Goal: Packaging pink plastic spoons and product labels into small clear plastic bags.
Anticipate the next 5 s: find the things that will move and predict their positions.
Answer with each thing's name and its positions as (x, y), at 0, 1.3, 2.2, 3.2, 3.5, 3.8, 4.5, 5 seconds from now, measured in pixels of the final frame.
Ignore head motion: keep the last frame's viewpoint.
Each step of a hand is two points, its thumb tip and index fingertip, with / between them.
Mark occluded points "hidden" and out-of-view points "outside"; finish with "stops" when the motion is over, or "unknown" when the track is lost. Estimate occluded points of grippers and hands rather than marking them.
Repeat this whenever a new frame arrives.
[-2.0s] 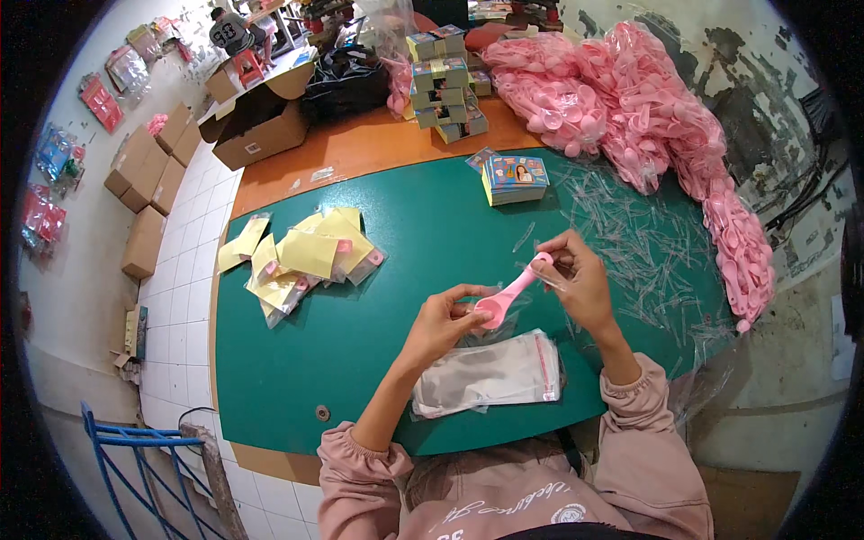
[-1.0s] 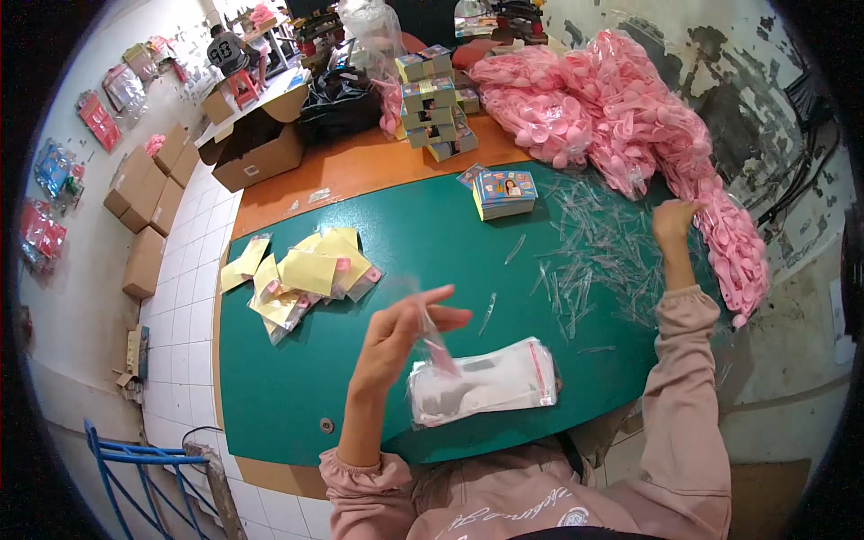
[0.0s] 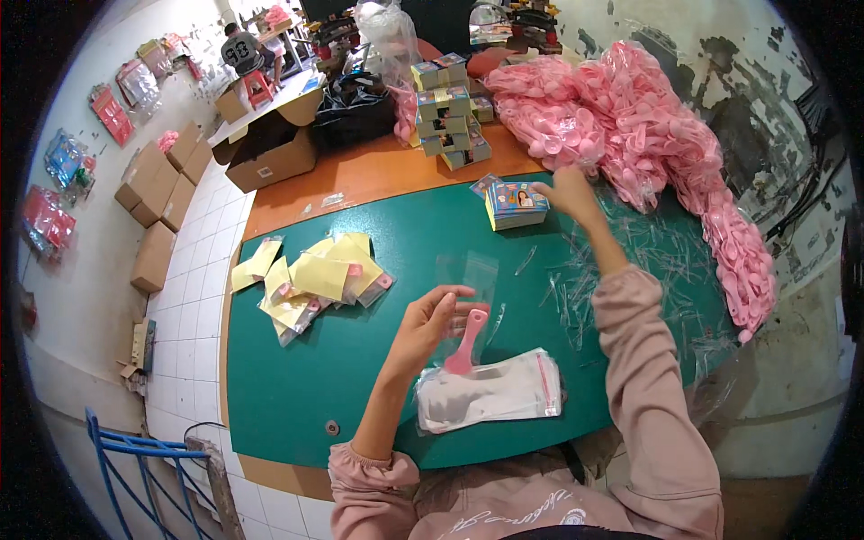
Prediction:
pink plastic spoon: (466, 344) (476, 353) (492, 397) (472, 352) (468, 340) (470, 342) (474, 346) (478, 349)
small clear plastic bag: (467, 313) (488, 326) (497, 376) (462, 310) (448, 320) (451, 321) (449, 329) (453, 329)
printed label card with yellow back: (518, 197) (548, 239) (508, 362) (457, 300) (446, 309) (449, 311) (446, 321) (450, 320)
left hand: (453, 291)/(477, 291) (476, 305)/(498, 306) (512, 343)/(504, 288) (460, 354)/(443, 327) (449, 378)/(425, 341) (443, 376)/(416, 338) (463, 402)/(425, 345) (453, 370)/(452, 336)
right hand: (540, 188)/(555, 185) (570, 238)/(572, 224) (521, 347)/(520, 327) (483, 351)/(478, 330) (473, 385)/(468, 370) (455, 387)/(457, 371) (464, 392)/(463, 377) (480, 404)/(486, 392)

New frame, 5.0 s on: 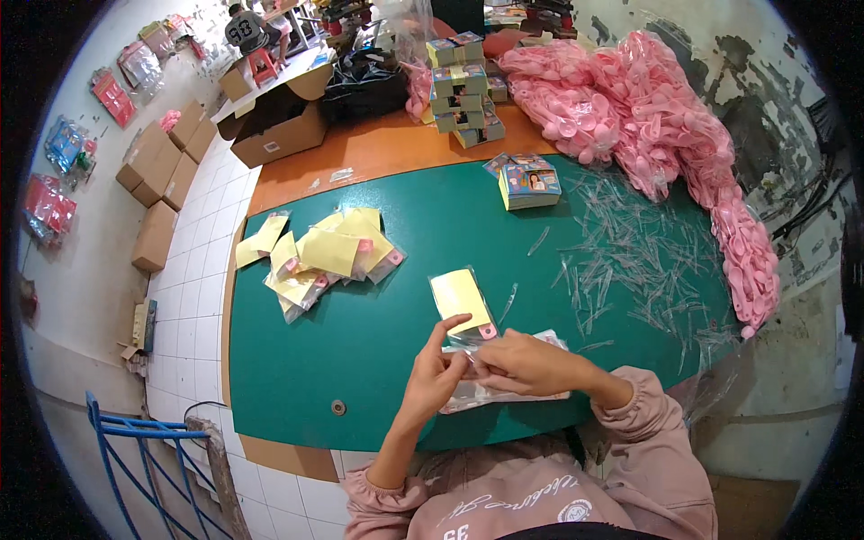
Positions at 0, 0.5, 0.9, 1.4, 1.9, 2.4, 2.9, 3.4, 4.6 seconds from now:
pile of yellow-backed spoon packets: (321, 256) (321, 256) (321, 256) (321, 256) (321, 256) (321, 256) (318, 257) (257, 263) hidden
left hand: (461, 351)/(459, 316) (451, 343)/(470, 345) (468, 348)/(463, 337) (463, 339)/(448, 333) (451, 333)/(440, 319) (437, 316)/(415, 290) (381, 264)/(363, 223) (281, 256)/(261, 230) (256, 269)/(243, 263)
right hand: (488, 386)/(494, 374) (539, 331)/(540, 299) (498, 333)/(500, 323) (492, 320)/(500, 318) (492, 322)/(490, 294) (488, 329)/(482, 303) (496, 320)/(491, 306) (509, 314)/(505, 305) (529, 307)/(525, 296)

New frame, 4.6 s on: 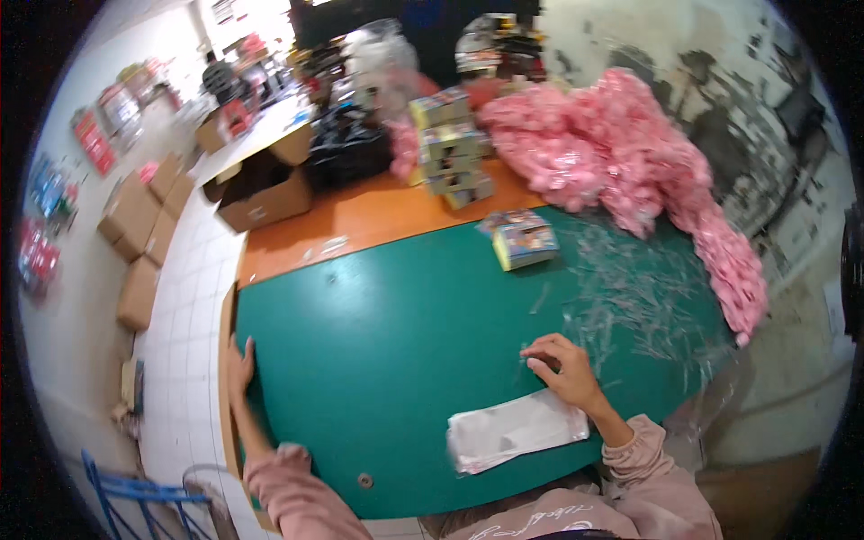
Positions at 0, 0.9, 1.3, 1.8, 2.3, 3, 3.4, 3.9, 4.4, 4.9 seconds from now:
large clear bag of pink spoons: (639, 130) (648, 132) (692, 144) (421, 333) (315, 425) (315, 417) stops
left hand: (253, 338)/(238, 331) (333, 458)/(307, 443) (333, 450)/(315, 437) (318, 384)/(301, 342) (223, 385)/(216, 367) (385, 413)/(375, 402) (389, 410)/(386, 387) (390, 390)/(389, 376) (398, 381)/(390, 369) (398, 390)/(390, 381)
right hand: (539, 360)/(534, 350) (669, 132)/(674, 134) (710, 121)/(716, 122) (449, 394)/(468, 410) (409, 439)/(414, 428) (406, 395)/(405, 389) (408, 394)/(405, 389) (405, 376)/(402, 373) (408, 376)/(405, 361) (416, 359)/(411, 350)

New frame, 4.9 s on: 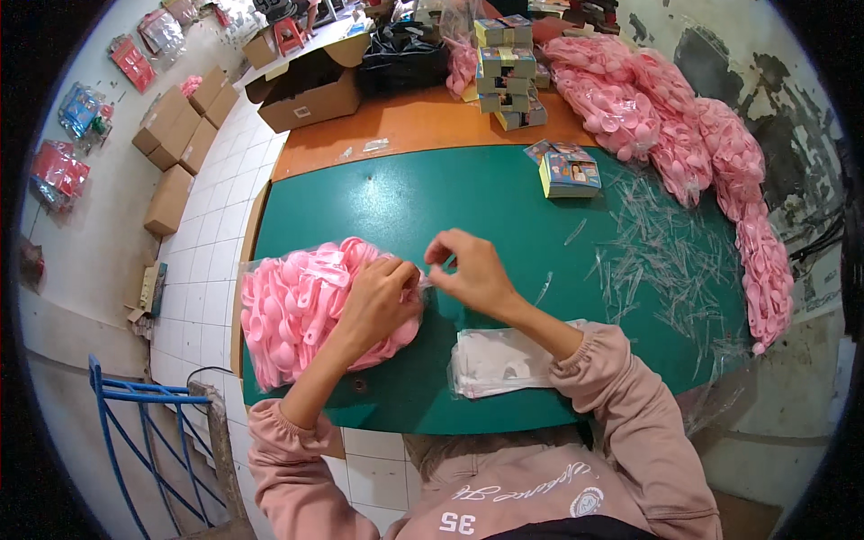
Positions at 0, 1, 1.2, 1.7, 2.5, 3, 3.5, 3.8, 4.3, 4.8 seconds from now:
large clear bag of pink spoons: (325, 309) (328, 307) (325, 309) (329, 309) (315, 286) (338, 292) (347, 280) (361, 283) (366, 286) (344, 286)
left hand: (413, 297)/(407, 285) (413, 296)/(412, 277) (418, 291)/(416, 276) (403, 273)/(409, 254) (321, 207)/(307, 192) (359, 310)/(336, 264) (279, 287)/(267, 282) (256, 269)/(249, 270) (417, 282)/(405, 253) (386, 285)/(386, 260)
right hand: (437, 267)/(434, 257) (415, 285)/(414, 296) (417, 277)/(410, 285) (417, 283)/(409, 283) (464, 273)/(475, 270) (441, 244)/(430, 238) (430, 272)/(407, 242) (498, 256)/(487, 237) (509, 275)/(495, 246) (499, 261)/(481, 244)

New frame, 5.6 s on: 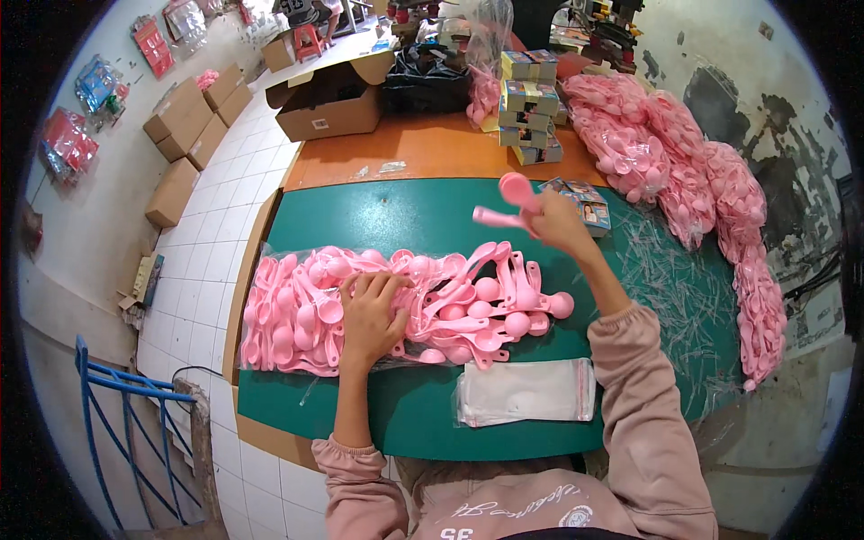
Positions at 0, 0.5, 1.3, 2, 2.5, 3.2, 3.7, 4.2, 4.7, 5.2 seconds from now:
handful of pink spoons: (513, 207) (540, 209) (540, 209) (540, 209) hidden hidden hidden hidden hidden hidden
pink plastic spoon: (473, 265) (465, 258) (497, 197) (497, 197) hidden hidden hidden hidden hidden hidden
pink plastic spoon: hidden hidden hidden hidden (500, 242) (477, 243) stops
handful of pink spoons: hidden hidden hidden hidden hidden (536, 294) (529, 195) (516, 245) (502, 197) hidden
right hand: (523, 227)/(526, 223) (479, 247)/(470, 234) (516, 263)/(484, 254) (500, 299)/(502, 266) (512, 224)/(496, 205) (527, 269)/(536, 256) (543, 182)/(540, 184) (534, 213)/(527, 219) (523, 222)/(514, 197) (501, 263)/(489, 252)

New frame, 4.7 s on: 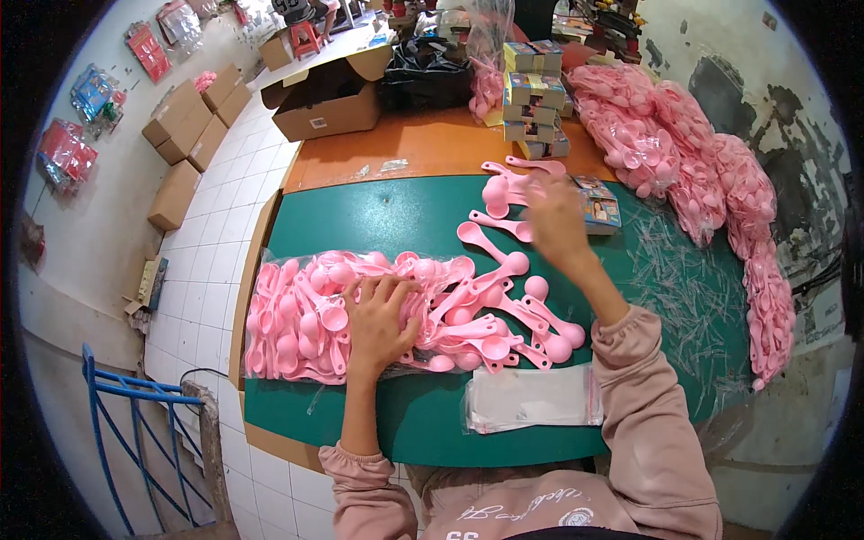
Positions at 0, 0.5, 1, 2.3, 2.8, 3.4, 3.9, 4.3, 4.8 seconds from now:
handful of pink spoons: hidden hidden hidden hidden hidden (461, 312) (461, 307) (506, 227) hidden
right hand: (535, 219)/(525, 193) (512, 261)/(500, 250) (538, 300)/(524, 282) (515, 301)/(506, 288) (527, 232)/(512, 215) (503, 291)/(496, 279) (472, 324)/(474, 294) (520, 238)/(520, 230) (507, 306)/(501, 296)

